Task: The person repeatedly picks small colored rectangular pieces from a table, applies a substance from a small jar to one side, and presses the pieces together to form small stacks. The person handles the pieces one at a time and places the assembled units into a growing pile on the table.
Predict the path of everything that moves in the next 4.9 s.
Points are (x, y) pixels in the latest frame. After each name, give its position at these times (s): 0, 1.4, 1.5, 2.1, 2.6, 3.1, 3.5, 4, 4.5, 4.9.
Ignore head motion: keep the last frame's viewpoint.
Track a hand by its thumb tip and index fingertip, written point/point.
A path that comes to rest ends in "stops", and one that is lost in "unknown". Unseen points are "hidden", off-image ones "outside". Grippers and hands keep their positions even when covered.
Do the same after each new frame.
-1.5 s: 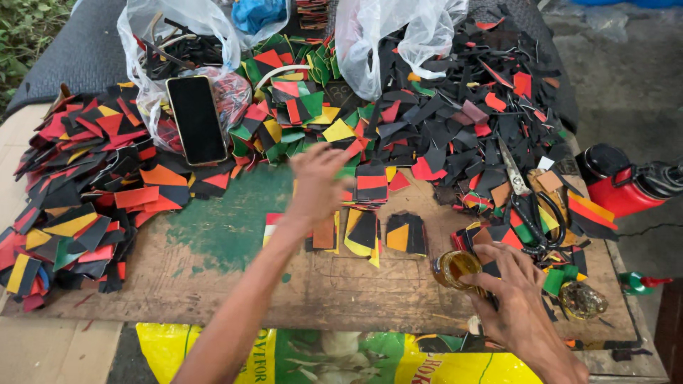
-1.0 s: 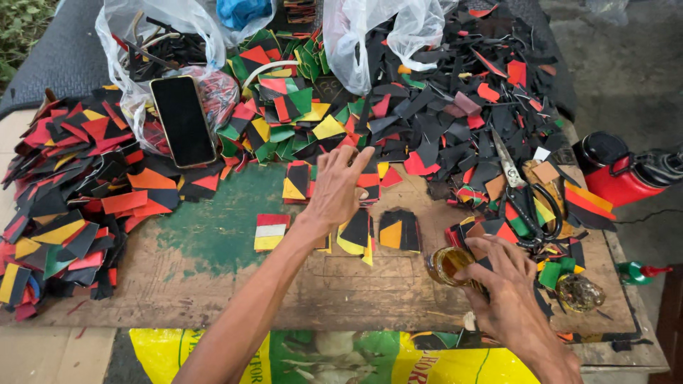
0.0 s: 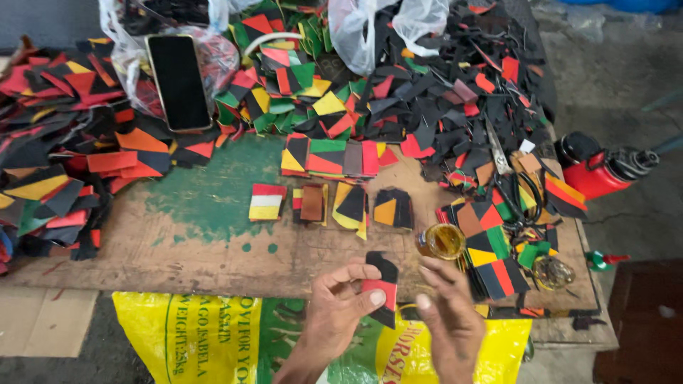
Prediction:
black piece with red stripe: (380, 290) (374, 283) (377, 284) (370, 278) (375, 287) (295, 232) (265, 200) stops
left hand: (378, 298)/(377, 279) (386, 294)/(383, 261) (388, 295)/(385, 262) (383, 288)/(376, 255) (388, 300)/(382, 267) (306, 235)/(300, 224) (271, 206)/(267, 183) (274, 211)/(264, 187) (308, 168)/(312, 128) (305, 158)/(312, 108)
right hand: (419, 299)/(425, 273) (397, 320)/(401, 282) (396, 320)/(403, 279) (393, 323)/(399, 295) (406, 310)/(401, 266) (432, 291)/(430, 272) (475, 272)/(456, 257) (476, 267)/(460, 257) (465, 270)/(459, 252) (458, 269)/(456, 252)

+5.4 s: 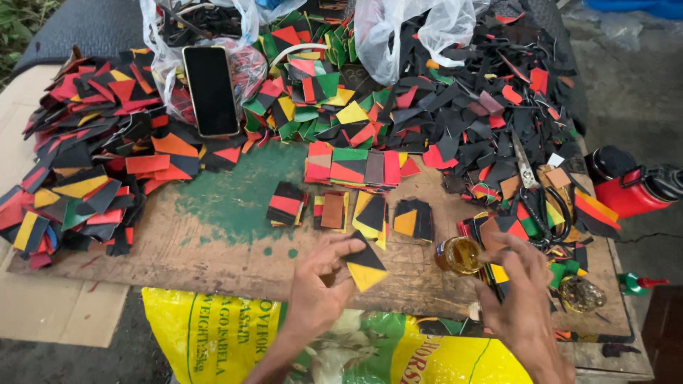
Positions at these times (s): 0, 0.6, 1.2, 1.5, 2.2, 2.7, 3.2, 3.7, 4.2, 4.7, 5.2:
black piece with yellow triangle: (364, 263) (403, 299) (403, 298) (396, 289) (387, 292) (319, 262) (285, 163) (296, 131) (296, 156) (295, 167) (293, 167)
left hand: (362, 276)/(361, 249) (404, 311)/(403, 281) (407, 312)/(406, 276) (402, 303)/(399, 269) (392, 309)/(390, 274) (325, 282)/(320, 255) (287, 164)/(285, 148) (295, 132)/(296, 118) (296, 159)/(296, 143) (296, 174)/(286, 161) (336, 171)/(333, 141)
right hand: (477, 285)/(487, 257) (421, 307)/(426, 278) (423, 313)/(424, 280) (417, 319)/(418, 290) (408, 312)/(407, 274) (376, 340)/(368, 324) (423, 318)/(422, 294) (447, 313)/(446, 291) (453, 314)/(451, 291) (498, 296)/(480, 261) (507, 290)/(476, 264)

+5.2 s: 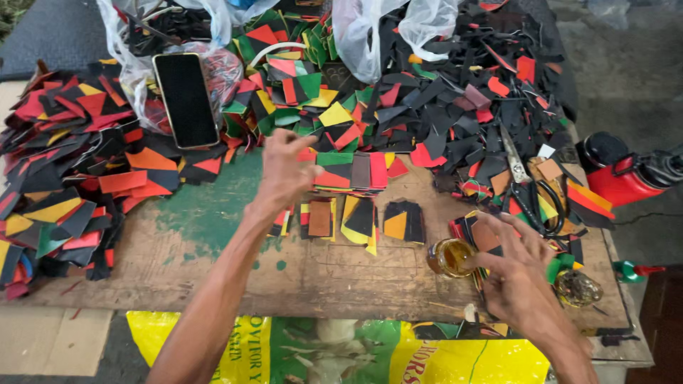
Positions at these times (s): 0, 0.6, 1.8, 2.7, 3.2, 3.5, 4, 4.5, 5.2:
red and black piece with green/yellow band: (334, 171) (334, 171) (350, 299) (382, 307) (383, 308) (381, 311) (376, 301) (372, 298) (377, 301)
left hand: (319, 173)/(314, 142) (330, 187)/(332, 150) (334, 279)/(365, 276) (388, 313)/(388, 294) (392, 313)/(394, 291) (390, 316)/(394, 297) (390, 311)/(387, 285) (386, 306)/(383, 280) (390, 310)/(388, 285)
right hand: (496, 288)/(464, 264) (490, 282)/(467, 266) (480, 272)/(460, 263) (423, 315)/(421, 285) (414, 318)/(416, 290) (413, 318)/(412, 286) (407, 335)/(410, 304) (415, 343)/(411, 321) (412, 326)/(408, 288)

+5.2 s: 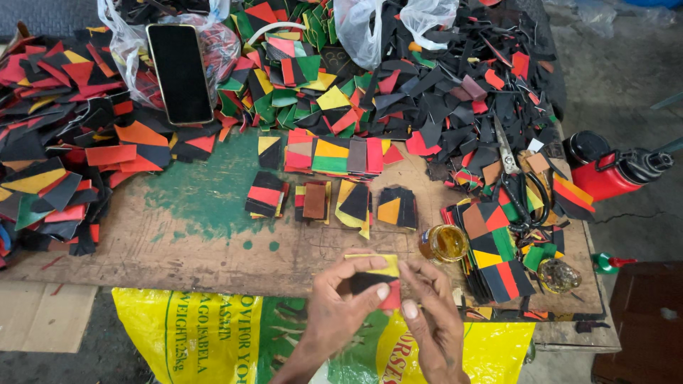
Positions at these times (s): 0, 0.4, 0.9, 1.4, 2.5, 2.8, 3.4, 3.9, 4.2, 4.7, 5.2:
red and black piece with green/yellow band: (374, 282) (368, 269) (363, 268) (372, 269) (380, 283) (380, 283) (370, 270) (368, 268) (374, 276) (376, 278) (351, 262)
left hand: (386, 290)/(384, 266) (376, 273)/(373, 251) (370, 276)/(350, 244) (366, 276)/(354, 237) (390, 296)/(388, 262) (389, 295)/(387, 264) (383, 288)/(377, 249) (381, 287)/(372, 246) (388, 296)/(378, 256) (392, 299)/(383, 259) (371, 278)/(356, 244)
right hand: (407, 306)/(404, 269) (400, 329)/(395, 299) (472, 270)/(449, 245) (479, 266)/(454, 250) (408, 297)/(407, 264) (410, 300)/(408, 263) (401, 316)/(403, 286) (405, 323)/(405, 293) (423, 307)/(410, 264) (410, 303)/(404, 258) (391, 318)/(388, 286)

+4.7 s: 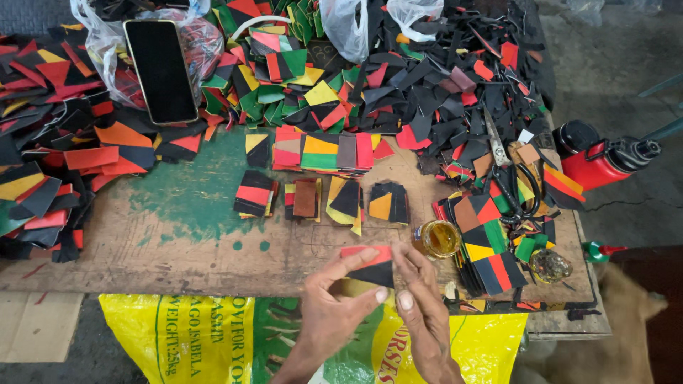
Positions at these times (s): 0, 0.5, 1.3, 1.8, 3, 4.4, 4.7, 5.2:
red and black piece with green/yellow band: (368, 273) (341, 258) (256, 148) (254, 149) stops
dark brown rectangular piece: (347, 151) (347, 151) (347, 151) (347, 151) (356, 148) (393, 279) stops
left hand: (383, 293)/(374, 254) (362, 273)/(347, 240) (257, 149)/(251, 129) (254, 150)/(245, 137) (352, 160)/(351, 134) (394, 291)/(395, 259) stops
right hand: (401, 297)/(395, 253) (384, 312)/(380, 281) (431, 284)/(431, 257) (477, 268)/(446, 232) (470, 267)/(450, 245) (410, 291)/(411, 256) stops

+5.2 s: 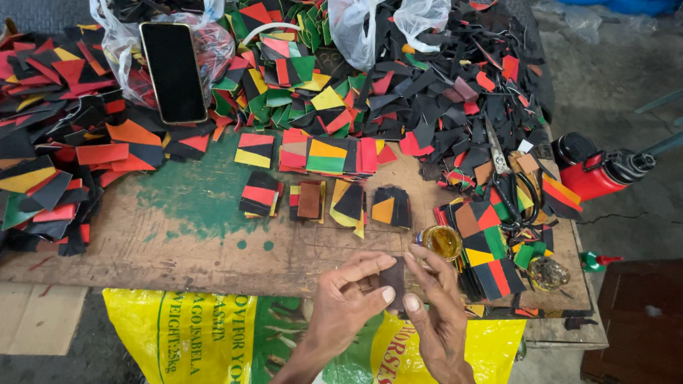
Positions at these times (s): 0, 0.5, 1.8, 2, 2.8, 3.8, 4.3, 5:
dark brown rectangular piece: (392, 283) (379, 267) (374, 276) (383, 278) (385, 277) (385, 278) (368, 267) (260, 148)
left hand: (392, 294)/(395, 262) (381, 279)/(377, 249) (374, 284)/(358, 238) (385, 285)/(386, 258) (383, 288)/(384, 258) (385, 289)/(386, 259) (369, 274)/(365, 246) (258, 152)/(260, 135)
right hand: (407, 297)/(409, 260) (402, 313)/(401, 288) (447, 269)/(443, 255) (409, 291)/(413, 257) (402, 298)/(401, 269) (398, 297)/(401, 258) (384, 318)/(385, 283) (475, 275)/(453, 258)

